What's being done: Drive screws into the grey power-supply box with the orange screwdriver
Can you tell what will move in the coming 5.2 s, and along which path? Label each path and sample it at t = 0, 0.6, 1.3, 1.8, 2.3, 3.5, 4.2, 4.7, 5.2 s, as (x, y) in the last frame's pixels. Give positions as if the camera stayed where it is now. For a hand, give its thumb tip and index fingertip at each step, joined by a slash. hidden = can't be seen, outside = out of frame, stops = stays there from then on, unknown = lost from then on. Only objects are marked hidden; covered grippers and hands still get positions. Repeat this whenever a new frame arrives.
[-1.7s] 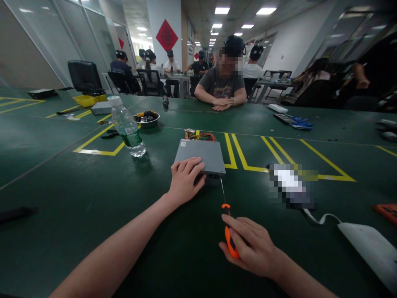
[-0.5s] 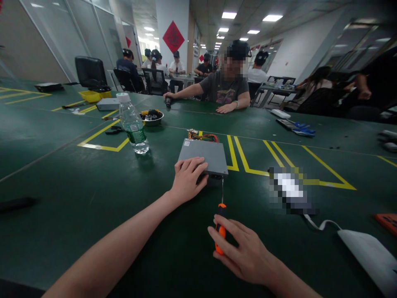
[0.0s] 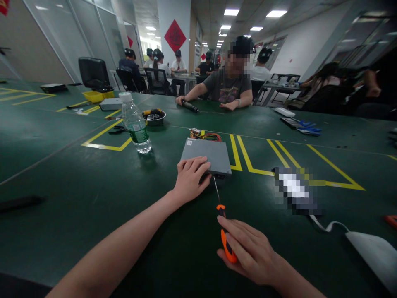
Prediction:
orange and black screwdriver: (223, 223) (220, 218) (214, 217) (212, 218) (217, 219) (213, 223) (210, 220) (214, 221) (213, 220)
right hand: (227, 253)/(228, 246) (223, 251)/(221, 238) (217, 255)/(210, 236) (210, 253)/(212, 237) (218, 254)/(210, 234) (215, 259)/(208, 237) (212, 253)/(207, 235) (219, 251)/(209, 233) (214, 251)/(207, 231)

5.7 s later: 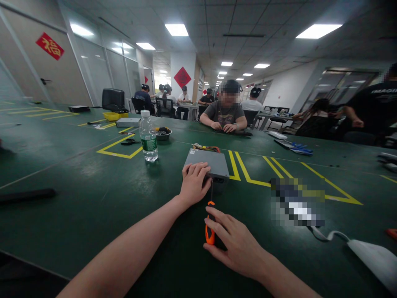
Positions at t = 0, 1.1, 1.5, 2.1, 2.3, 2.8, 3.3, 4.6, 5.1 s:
orange and black screwdriver: (211, 214) (216, 213) (216, 213) (218, 211) (223, 214) (237, 214) (235, 213) (230, 215) (228, 214)
right hand: (211, 247)/(208, 226) (214, 244)/(214, 228) (214, 247)/(212, 224) (218, 228)/(215, 223) (224, 233)/(220, 228) (239, 229)/(234, 225) (238, 228)/(232, 224) (228, 253)/(223, 229) (226, 250)/(224, 228)

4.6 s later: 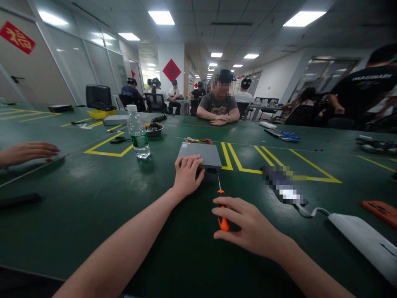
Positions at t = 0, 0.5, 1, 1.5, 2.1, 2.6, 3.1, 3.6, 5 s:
orange and black screwdriver: (221, 201) (220, 200) (221, 200) (219, 199) (214, 200) (207, 200) stops
right hand: (221, 236)/(216, 215) (219, 234)/(216, 214) (218, 232)/(222, 217) (221, 226)/(218, 209) (219, 223)/(217, 217) (208, 230)/(203, 212) (208, 232)/(201, 213) (209, 230)/(203, 211) (208, 229)/(203, 212)

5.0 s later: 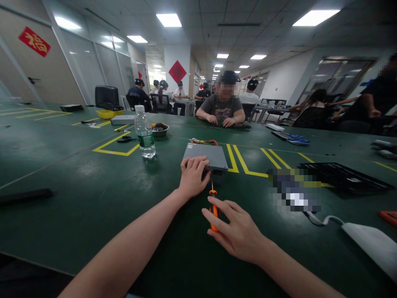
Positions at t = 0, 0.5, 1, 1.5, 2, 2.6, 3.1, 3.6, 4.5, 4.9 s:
orange and black screwdriver: (213, 202) (214, 202) (214, 202) (215, 201) (233, 202) (231, 200) (235, 204) (243, 198) (236, 204) (234, 205)
right hand: (215, 232)/(209, 215) (215, 234)/(210, 217) (215, 234)/(214, 216) (216, 233)/(214, 216) (236, 228)/(229, 214) (234, 227)/(227, 210) (236, 222)/(233, 218) (248, 208)/(246, 205) (235, 199)/(233, 204) (232, 199)/(233, 207)

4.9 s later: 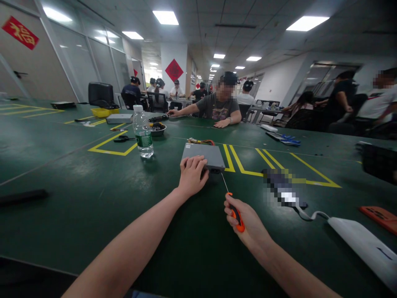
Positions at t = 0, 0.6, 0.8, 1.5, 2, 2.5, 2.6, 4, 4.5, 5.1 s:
orange and black screwdriver: (231, 204) (230, 203) (230, 203) (229, 203) (233, 199) (235, 201) (236, 201) (220, 205) (220, 202) (217, 200)
left hand: (210, 174)/(211, 166) (210, 174)/(211, 166) (210, 174)/(211, 166) (210, 173)/(211, 166) (210, 173)/(211, 166) (210, 174)/(211, 166) (210, 174)/(210, 166) (210, 174)/(210, 166) (209, 174)/(211, 165) (212, 176)/(214, 177)
right hand: (229, 197)/(230, 205) (231, 198)/(227, 202) (231, 198)/(228, 203) (229, 201)/(229, 204) (232, 212)/(235, 196) (235, 200)/(235, 201) (236, 199)/(236, 202) (222, 202)/(218, 207) (220, 202)/(220, 203) (211, 229)/(204, 206)

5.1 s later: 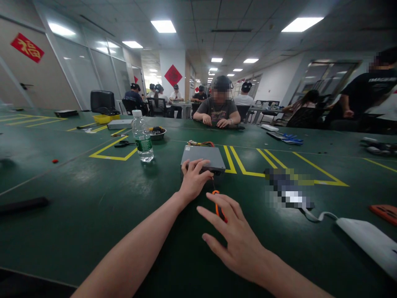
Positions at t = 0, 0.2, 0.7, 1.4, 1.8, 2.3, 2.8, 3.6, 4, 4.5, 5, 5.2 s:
orange and black screwdriver: (217, 202) (212, 198) (213, 197) (213, 198) (214, 199) (216, 200) (214, 199) (219, 197) (231, 205) (236, 201) (232, 201) (229, 201)
left hand: (212, 178)/(215, 179) (211, 178)/(214, 179) (210, 176)/(213, 165) stops
right hand: (212, 233)/(204, 209) (223, 232)/(200, 227) (214, 227)/(203, 220) (220, 219)/(210, 210) (223, 214)/(212, 207) (215, 222)/(216, 212) (218, 221)/(210, 208) (219, 204)/(221, 205) (233, 209)/(231, 211) (238, 207)/(236, 208) (233, 212)/(230, 210) (232, 221)/(228, 207)

